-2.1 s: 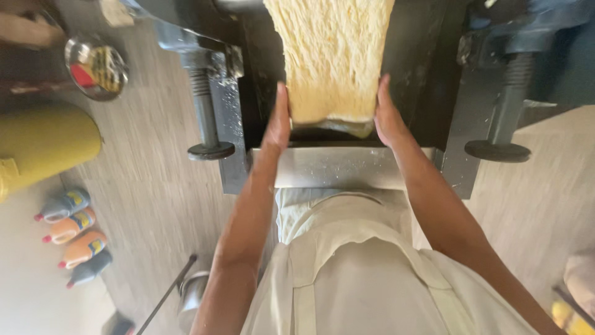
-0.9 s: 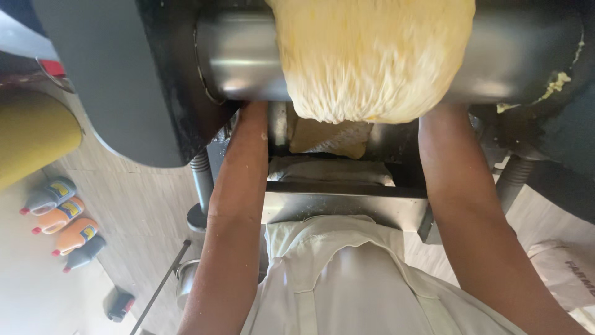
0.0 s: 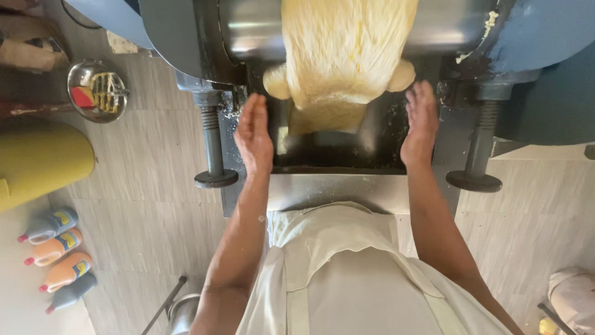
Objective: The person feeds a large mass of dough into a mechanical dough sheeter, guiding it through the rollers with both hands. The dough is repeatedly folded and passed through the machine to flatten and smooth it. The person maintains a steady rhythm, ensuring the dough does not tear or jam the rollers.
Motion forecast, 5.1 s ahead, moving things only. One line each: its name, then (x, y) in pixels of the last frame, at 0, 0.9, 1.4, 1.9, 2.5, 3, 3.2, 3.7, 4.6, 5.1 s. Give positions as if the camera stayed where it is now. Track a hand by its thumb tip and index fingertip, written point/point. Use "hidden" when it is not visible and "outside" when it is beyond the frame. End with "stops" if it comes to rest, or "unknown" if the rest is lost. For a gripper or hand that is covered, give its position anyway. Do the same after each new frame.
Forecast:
large mass of yellow dough: (344, 56) (383, 60) (386, 54) (382, 75) (359, 72) (354, 91) (372, 82) (365, 54) (403, 30) (387, 99)
left hand: (268, 111)/(264, 97) (301, 59)/(303, 53) (313, 74)/(318, 69) (304, 66)/(307, 66) (310, 60)/(316, 59) (282, 102)/(308, 98) (286, 93)/(318, 91) (265, 78)/(310, 71) (279, 88)/(281, 89) (283, 72)/(280, 71)
right hand: (422, 99)/(421, 81) (367, 43)/(357, 43) (382, 49)/(371, 47) (375, 56)/(363, 53) (376, 66)/(361, 60) (385, 85)/(362, 72) (401, 86)/(374, 72) (413, 65)/(383, 48) (427, 130)/(409, 120) (397, 146)/(391, 137)

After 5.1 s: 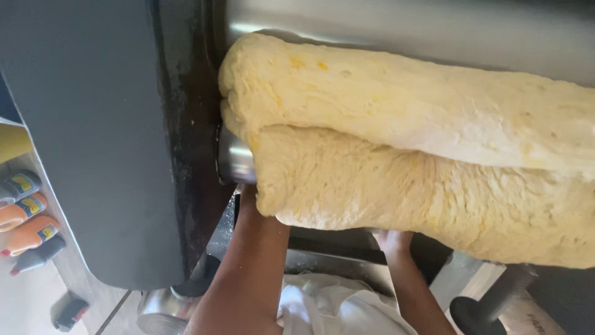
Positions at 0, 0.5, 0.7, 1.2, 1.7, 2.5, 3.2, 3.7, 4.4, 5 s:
large mass of yellow dough: (409, 149) (406, 103) (379, 110) (386, 99) (439, 87) (324, 154) (347, 114) (347, 110) (352, 112) (346, 202)
left hand: (296, 80)/(292, 74) (284, 137)/(280, 130) (293, 145)/(306, 132) (302, 156)/(320, 146) (341, 113)/(355, 106) (295, 224)/(312, 213) (300, 149)/(301, 143) (295, 136)/(293, 128) (296, 141)/(293, 132) (307, 264)/(328, 253)
right hand: (406, 210)/(402, 193) (389, 159)/(386, 141) (355, 196)/(351, 174) (395, 165)/(394, 152) (441, 148)/(424, 118) (365, 234)/(345, 222) (364, 160)/(358, 151) (374, 162)/(372, 153) (369, 136)/(360, 127) (372, 267)/(343, 256)

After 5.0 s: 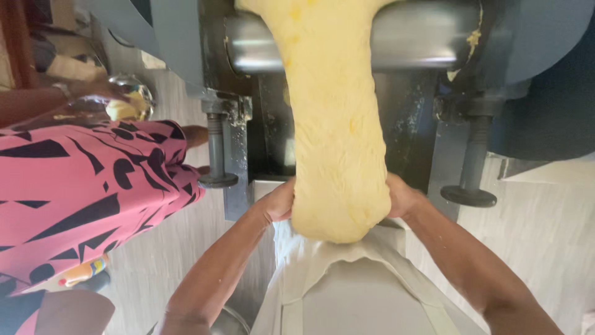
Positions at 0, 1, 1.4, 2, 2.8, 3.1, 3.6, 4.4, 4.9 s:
large mass of yellow dough: (335, 116) (339, 83) (349, 83) (362, 82) (362, 65) (370, 75) (373, 51) (329, 94) (357, 48)
left hand: (310, 174)/(330, 176) (303, 113)/(315, 111) (297, 102)/(301, 99) (308, 101)/(320, 102) (347, 121)/(339, 109) (348, 97)/(349, 85) (320, 157)/(315, 135) (329, 90)/(345, 115) (342, 116)/(337, 122)
right hand: (368, 171)/(343, 173) (346, 118)/(334, 115) (366, 114)/(359, 110) (354, 114)/(350, 108) (337, 121)/(338, 110) (341, 117)/(342, 112) (410, 87)/(420, 86) (388, 131)/(372, 106) (396, 17)/(386, 13)

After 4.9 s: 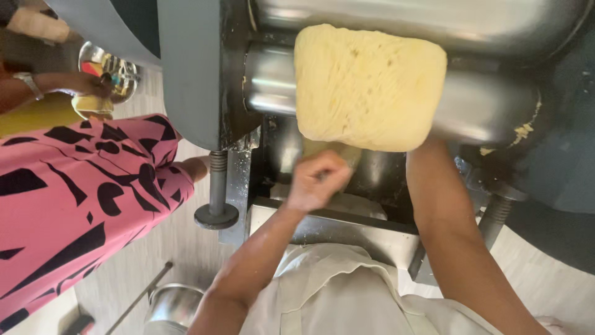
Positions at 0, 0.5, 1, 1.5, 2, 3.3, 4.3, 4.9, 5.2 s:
large mass of yellow dough: (367, 88) (365, 81) (372, 95) (375, 87) (355, 97) (363, 102) (351, 93) (351, 107) (351, 110)
left hand: (348, 171)/(342, 176) (312, 102)/(305, 101) (286, 148)/(289, 138) (287, 118)/(310, 110) (291, 123)/(316, 115) (324, 85)/(342, 84) (318, 89)/(336, 87) (322, 71)/(338, 68) (314, 75)/(331, 71)
right hand: (408, 53)/(398, 45) (380, 111)/(375, 107) (436, 159)/(425, 132) (448, 131)/(425, 97) (420, 134)/(392, 106) (390, 88)/(381, 87) (368, 95)/(359, 94) (375, 98)/(365, 96) (376, 100)/(367, 98)

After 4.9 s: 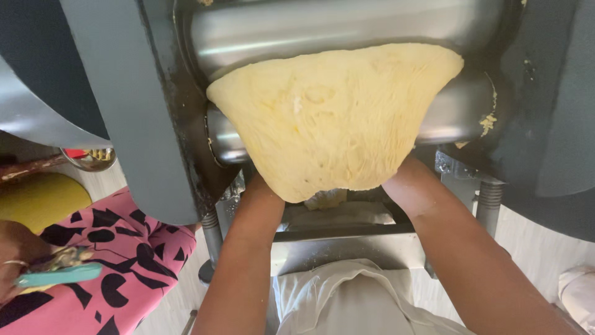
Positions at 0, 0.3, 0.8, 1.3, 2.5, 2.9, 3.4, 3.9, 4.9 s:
large mass of yellow dough: (333, 116) (333, 120) (338, 114) (335, 107) (337, 121) (327, 129) (326, 102) (321, 118) (350, 99)
left hand: (294, 90)/(311, 81) (288, 95)/(304, 86) (287, 87)/(303, 78) (287, 95)/(302, 86) (292, 176)/(306, 168) (274, 180)/(295, 169) (274, 156)/(270, 151) (308, 189)/(314, 177) (268, 142)/(269, 138)
right hand: (354, 102)/(346, 100) (356, 105)/(347, 102) (355, 103)/(346, 101) (351, 93)/(343, 91) (372, 164)/(350, 162) (375, 178)/(353, 176) (372, 146)/(369, 142) (348, 198)/(336, 191) (350, 127)/(346, 120)

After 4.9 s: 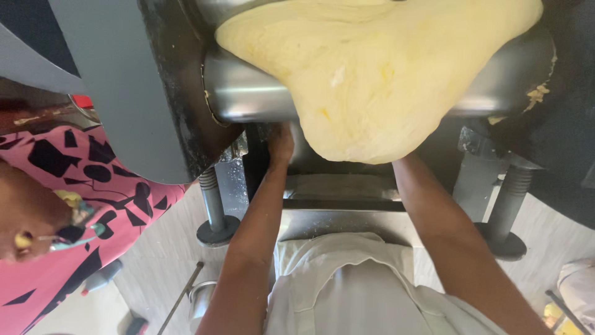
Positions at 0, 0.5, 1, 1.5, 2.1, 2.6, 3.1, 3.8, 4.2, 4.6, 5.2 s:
large mass of yellow dough: (372, 70) (337, 116) (351, 69) (336, 94) (329, 86) (328, 119) (332, 71) (343, 79) (345, 83) (349, 90) (348, 60)
left hand: (282, 112)/(284, 109) (319, 184)/(330, 181) (282, 99)/(284, 100) (318, 124)/(323, 120) (296, 117)/(294, 113) (327, 186)/(334, 176) (304, 96)/(315, 93) (305, 130)/(320, 126) (314, 115)/(324, 107) (312, 114)/(317, 106) (355, 142)/(342, 108)
right hand: (369, 99)/(365, 92) (352, 191)/(332, 186) (390, 102)/(387, 96) (352, 135)/(345, 125) (351, 103)/(345, 102) (355, 185)/(332, 187) (376, 126)/(370, 121) (380, 120)/(374, 113) (355, 120)/(351, 111) (349, 101)/(348, 92) (336, 121)/(333, 100)

